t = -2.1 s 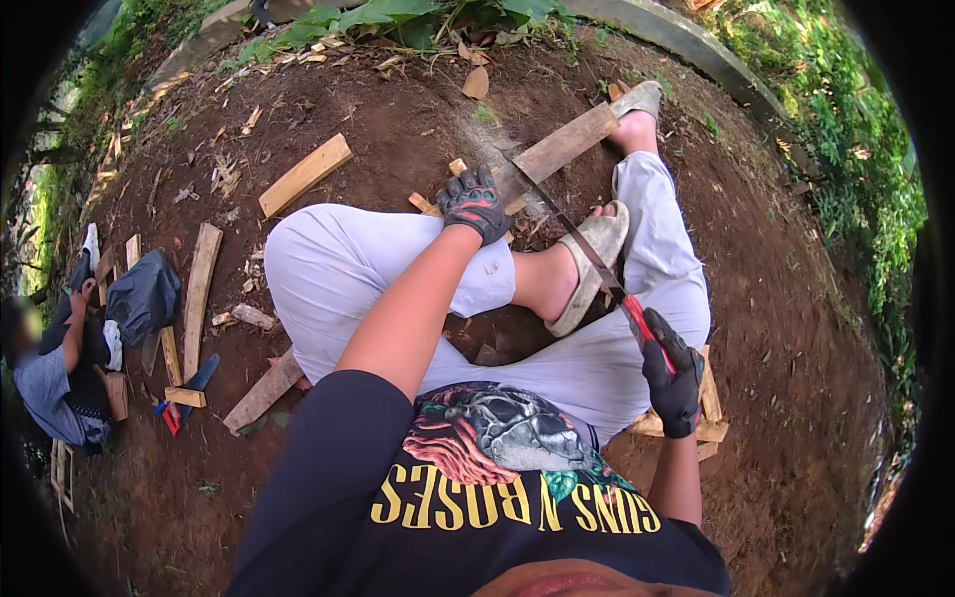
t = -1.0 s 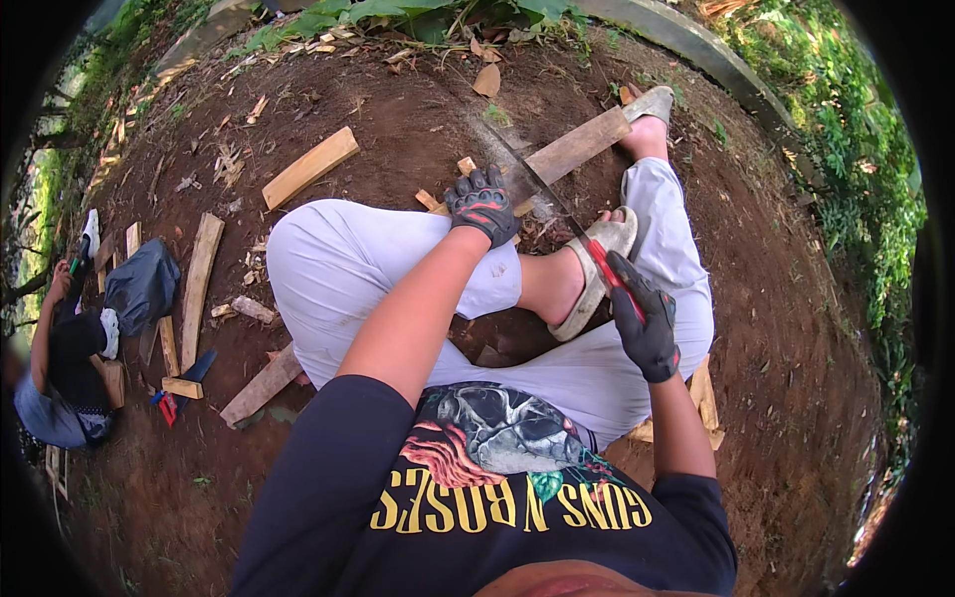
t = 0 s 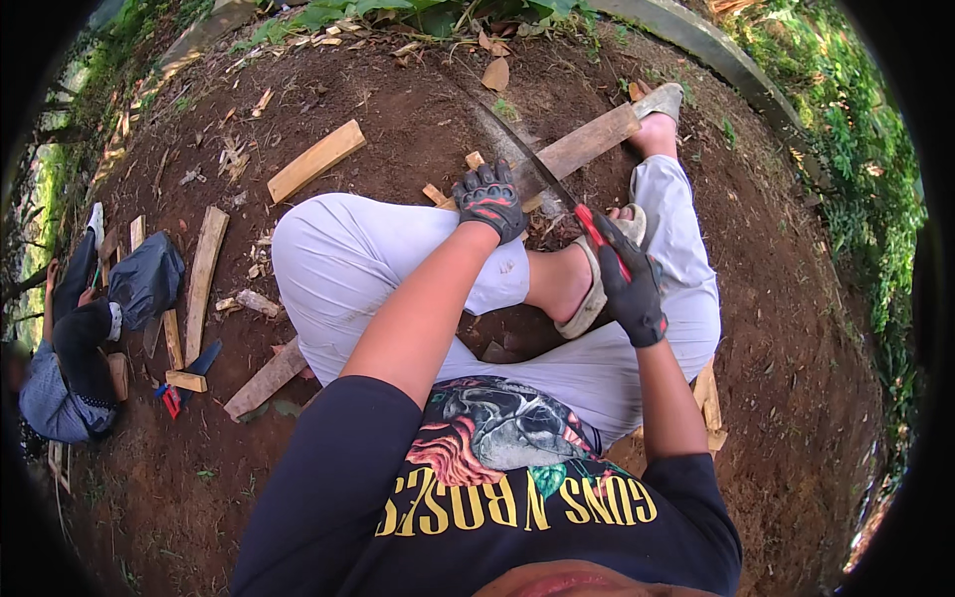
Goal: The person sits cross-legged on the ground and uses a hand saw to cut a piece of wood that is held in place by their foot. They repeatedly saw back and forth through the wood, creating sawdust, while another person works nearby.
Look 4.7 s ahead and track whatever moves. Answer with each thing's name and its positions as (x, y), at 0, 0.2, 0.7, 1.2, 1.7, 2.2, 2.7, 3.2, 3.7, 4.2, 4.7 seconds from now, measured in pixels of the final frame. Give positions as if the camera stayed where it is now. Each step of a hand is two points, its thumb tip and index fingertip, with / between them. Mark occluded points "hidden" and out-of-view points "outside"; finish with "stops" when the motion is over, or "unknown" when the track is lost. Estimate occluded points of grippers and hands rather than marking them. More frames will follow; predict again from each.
red-handled hand saw: (570, 203) (529, 146) (622, 283) (519, 137) (617, 290) (541, 155) (620, 270) (528, 140) (590, 243) (559, 186) (595, 250)
left hand: (521, 217)/(499, 163) (523, 214)/(499, 158) (526, 212)/(494, 152) (523, 223)/(496, 162) (519, 218)/(486, 158) (522, 213)/(493, 161) (528, 220)/(492, 160) (531, 217)/(498, 159) (529, 219)/(491, 160) (524, 214)/(491, 157) (516, 221)/(510, 195)
right hand: (603, 251)/(601, 221) (554, 179)/(550, 155) (645, 337)/(644, 304) (535, 165)/(534, 140) (634, 338)/(633, 304) (553, 181)/(547, 155) (643, 318)/(641, 285) (547, 165)/(543, 143) (613, 281)/(610, 249) (582, 226)/(578, 199) (619, 293)/(617, 263)

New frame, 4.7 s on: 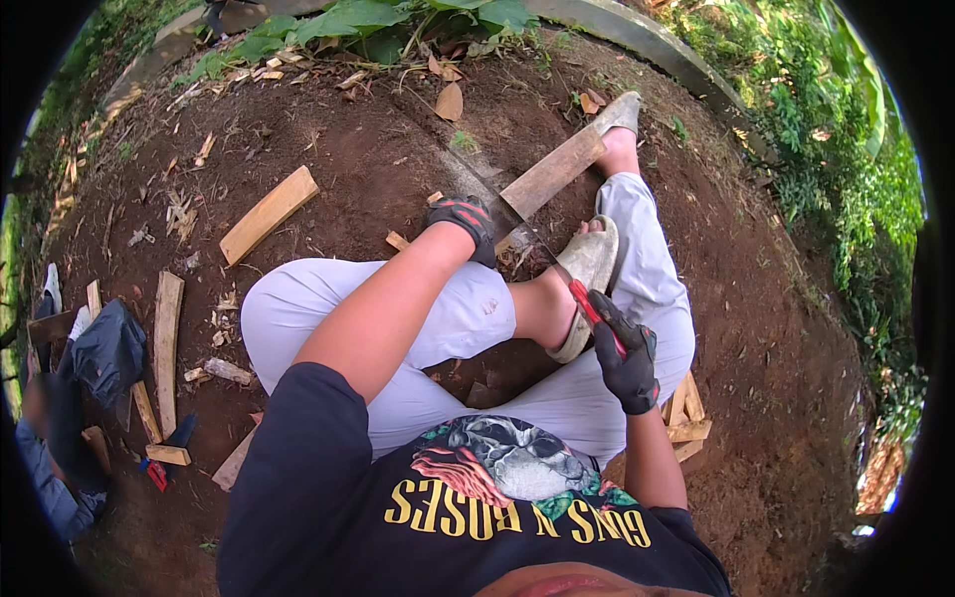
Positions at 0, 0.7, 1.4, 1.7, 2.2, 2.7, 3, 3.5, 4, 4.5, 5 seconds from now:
red-handled hand saw: (573, 287) (581, 282) (490, 178) (559, 257) (563, 257) (538, 236) (547, 232) (553, 246) (552, 252) (544, 238) (502, 184)
left hand: (485, 259)/(475, 232) (492, 257)/(466, 227) (492, 261)/(464, 231) (491, 260)/(461, 228) (484, 238)/(459, 209) (471, 231)/(448, 211) (502, 287)/(476, 241) (485, 267)/(456, 226) (483, 251)/(439, 193) (490, 248)/(442, 190) (489, 253)/(447, 194)
right hand: (601, 326)/(596, 297) (618, 326)/(611, 298) (523, 213)/(519, 187) (593, 297)/(586, 269) (598, 289)/(590, 260) (577, 270)/(571, 237) (571, 256)/(564, 231) (575, 277)/(564, 247) (568, 279)/(561, 247) (567, 273)/(560, 240) (523, 220)/(514, 192)

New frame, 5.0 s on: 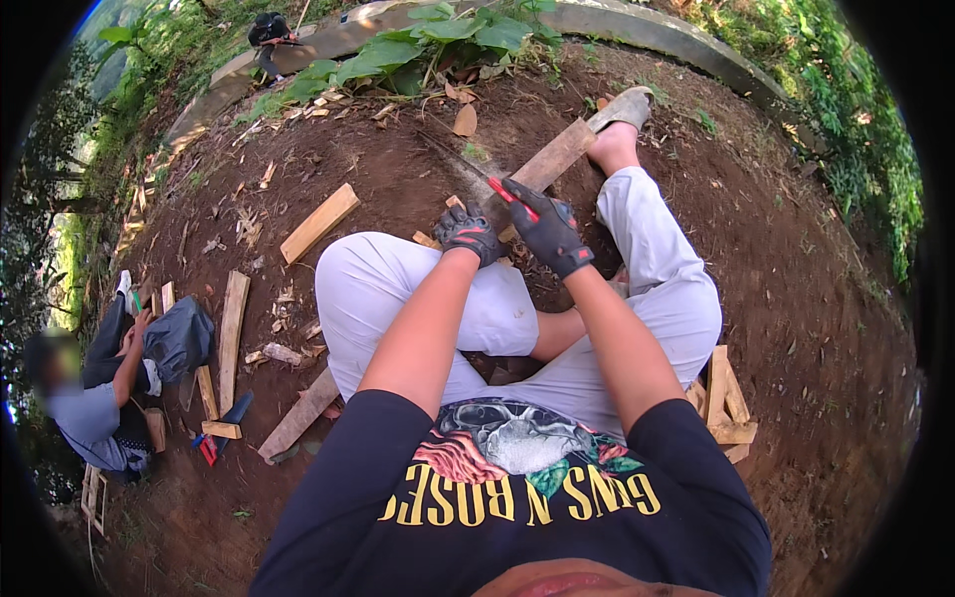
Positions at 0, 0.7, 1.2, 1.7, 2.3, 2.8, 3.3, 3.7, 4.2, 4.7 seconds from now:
red-handled hand saw: (491, 182) (546, 244) (525, 221) (550, 251) (572, 274) (499, 204) (548, 246) (540, 242) (517, 222) (566, 279)
left hand: (504, 250)/(463, 202) (504, 250)/(465, 208) (501, 247)/(468, 208) (534, 185)/(517, 174) (532, 183)/(507, 133) (535, 186)/(510, 128) (533, 187)/(503, 128) (526, 185)/(495, 130) (520, 186)/(491, 126) (520, 186)/(488, 128)
right hand: (513, 210)/(504, 188) (570, 272)/(559, 244) (550, 251)/(544, 224) (574, 284)/(567, 254) (591, 309)/(584, 276) (521, 226)/(515, 203) (572, 279)/(563, 252) (566, 285)/(560, 250) (534, 271)/(527, 243) (586, 324)/(584, 291)

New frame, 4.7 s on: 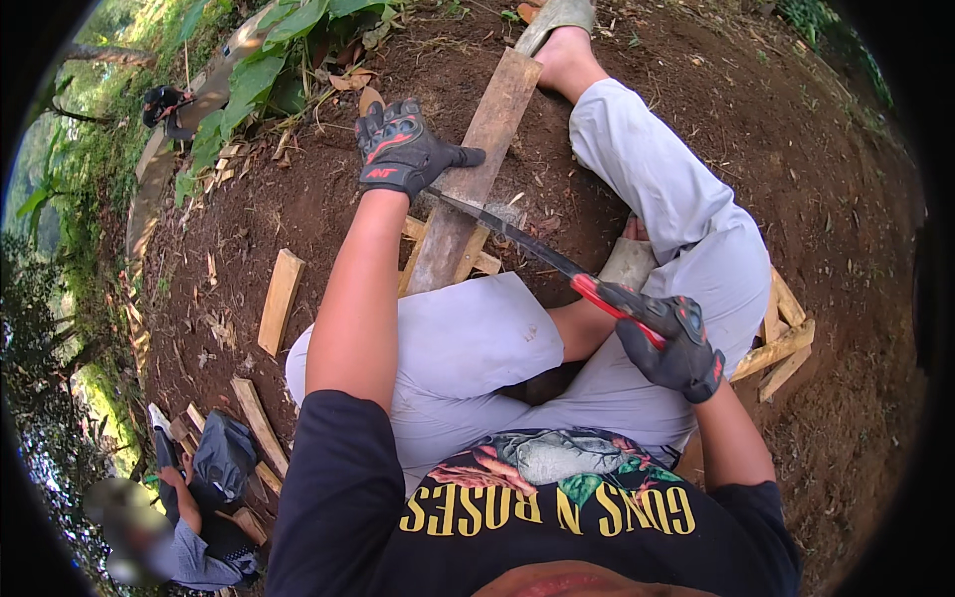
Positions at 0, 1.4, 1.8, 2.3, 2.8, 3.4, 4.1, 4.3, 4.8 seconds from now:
red-handled hand saw: (576, 278) (582, 289) (452, 199) (583, 268) (502, 196) (586, 135) (570, 139) (567, 138) (565, 133)
short wooden plank piece: (492, 127) (492, 127) (500, 140) (496, 141) (496, 141) (522, 130) stops
left hand: (476, 160)/(406, 103) (476, 156)/(403, 96) (477, 156)/(409, 95) (441, 102)/(373, 71) (421, 89)/(358, 69) (473, 169)/(445, 166) (456, 172)/(426, 179) (410, 145)/(379, 118) (475, 178)/(448, 135)
right hand: (616, 328)/(603, 290) (626, 335)/(606, 299) (496, 237)/(474, 200) (632, 306)/(613, 266) (552, 227)/(537, 192) (612, 175)/(607, 144) (594, 179)/(589, 150) stops

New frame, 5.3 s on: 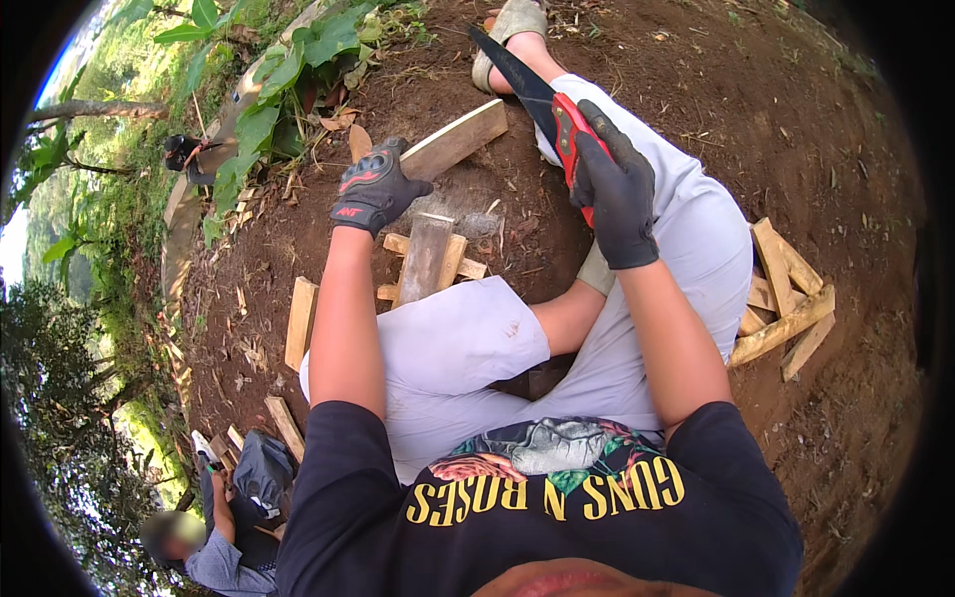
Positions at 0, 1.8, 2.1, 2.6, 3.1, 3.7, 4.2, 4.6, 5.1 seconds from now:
red-handled hand saw: (557, 110) (591, 81) (595, 83) (588, 82) (584, 81) (594, 88) (597, 74) (632, 71) (633, 68)
short wooden plank piece: (451, 142) (494, 137) (485, 143) (463, 203) (461, 197) (462, 196) (471, 115) (471, 116) (480, 116)
long weathered wooden plank: (424, 261) (424, 261) (424, 261) (424, 261) (424, 261) (425, 256) (426, 251) (433, 253) (442, 253)
left hand: (425, 184)/(400, 150) (453, 183)/(398, 158) (447, 195)/(395, 168) (444, 249)/(395, 231) (446, 235)/(397, 221) (443, 245)/(393, 225) (449, 175)/(401, 152) (456, 174)/(400, 149) (460, 173)/(404, 146)
right hand: (582, 139)/(578, 116) (584, 90)/(581, 75) (591, 97)/(587, 77) (595, 106)/(592, 84) (589, 106)/(586, 87) (590, 104)/(585, 89) (593, 85)/(593, 69) (648, 80)/(638, 61) (647, 81)/(630, 69)

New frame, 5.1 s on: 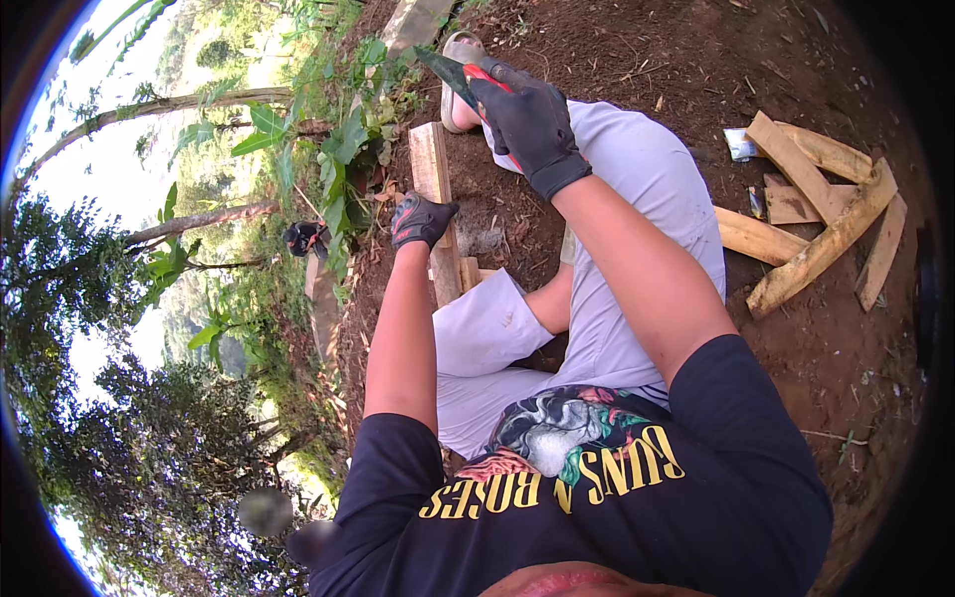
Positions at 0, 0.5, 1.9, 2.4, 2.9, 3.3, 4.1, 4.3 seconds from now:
red-handled hand saw: (469, 79) (466, 84) (445, 263) (451, 263) (474, 276) (473, 272) (467, 272) (489, 272)
short wooden plank piece: (430, 167) (429, 168) (426, 195) stops
long weathered wooden plank: (445, 272) (445, 272) (440, 458) stops
left hand: (456, 207)/(416, 202) (457, 208)/(418, 204) (492, 237)/(442, 241) stops
right hand: (473, 85)/(480, 75) (469, 90)/(478, 79) (481, 282)/(454, 254) (487, 282)/(459, 254) (511, 296)/(484, 268) (512, 286)/(476, 263) (505, 286)/(474, 263) (528, 294)/(499, 265)

